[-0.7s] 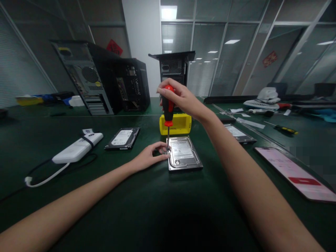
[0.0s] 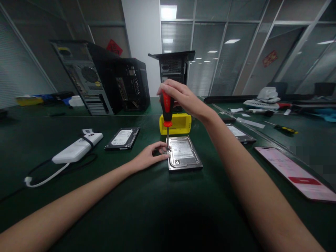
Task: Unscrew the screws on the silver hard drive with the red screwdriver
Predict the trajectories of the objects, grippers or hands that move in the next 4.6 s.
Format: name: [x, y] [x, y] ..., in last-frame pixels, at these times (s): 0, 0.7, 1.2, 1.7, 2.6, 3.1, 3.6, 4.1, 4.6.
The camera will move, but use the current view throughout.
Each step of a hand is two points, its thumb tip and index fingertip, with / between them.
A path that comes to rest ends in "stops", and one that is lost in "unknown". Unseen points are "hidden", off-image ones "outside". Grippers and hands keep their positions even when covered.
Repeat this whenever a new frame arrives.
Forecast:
right hand: [161, 84]/[159, 96] [157, 91]/[160, 95] [160, 86]/[155, 94] [159, 91]/[157, 94] [161, 87]/[155, 95] [157, 89]/[163, 98] [162, 81]/[164, 98] [155, 91]/[166, 99] [156, 93]/[158, 97]

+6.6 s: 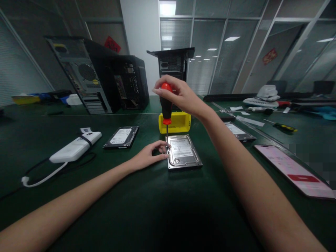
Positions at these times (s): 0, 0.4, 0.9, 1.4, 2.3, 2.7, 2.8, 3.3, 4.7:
right hand: [155, 93]/[155, 93] [162, 84]/[151, 87] [157, 89]/[157, 91] [159, 89]/[160, 93] [160, 86]/[158, 94] [157, 88]/[158, 96] [157, 90]/[156, 92] [160, 90]/[159, 93] [159, 91]/[161, 95]

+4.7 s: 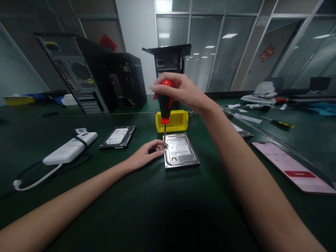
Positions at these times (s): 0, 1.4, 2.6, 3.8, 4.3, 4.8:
right hand: [152, 87]/[154, 92] [155, 75]/[153, 93] [153, 78]/[148, 88] [156, 78]/[155, 92] [151, 87]/[161, 93] [148, 91]/[160, 94]

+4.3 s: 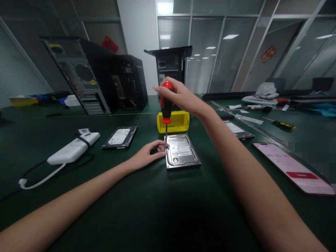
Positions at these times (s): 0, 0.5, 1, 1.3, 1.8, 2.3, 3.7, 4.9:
right hand: [153, 88]/[163, 94] [151, 92]/[162, 95] [150, 88]/[156, 93] [156, 85]/[153, 89] [151, 93]/[149, 88] [156, 80]/[149, 90] [158, 78]/[158, 92] [151, 83]/[157, 92]

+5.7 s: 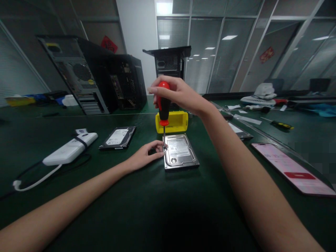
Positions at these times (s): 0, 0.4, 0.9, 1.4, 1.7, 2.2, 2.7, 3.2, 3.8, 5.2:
right hand: [149, 89]/[152, 95] [157, 81]/[152, 94] [149, 87]/[152, 93] [152, 81]/[147, 90] [149, 84]/[150, 92] [154, 79]/[156, 94] [151, 86]/[154, 92] [155, 82]/[153, 93] [150, 89]/[151, 91] [155, 80]/[145, 84]

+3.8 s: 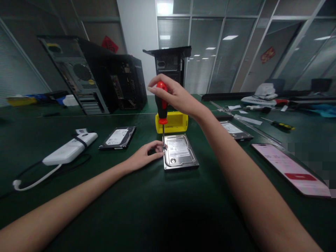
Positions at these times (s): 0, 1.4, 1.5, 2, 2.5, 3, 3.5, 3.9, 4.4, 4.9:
red and black screwdriver: [162, 113] [162, 115] [162, 115] [163, 114] [162, 114] [178, 95] [180, 103] [178, 109] [175, 111] [172, 111]
right hand: [149, 89]/[151, 91] [155, 80]/[144, 84] [153, 81]/[145, 86] [148, 84]/[153, 94] [153, 91]/[153, 96] [174, 72]/[178, 76] [178, 98]/[182, 91] [175, 107]/[176, 100] [172, 109]/[173, 102] [170, 108]/[171, 102]

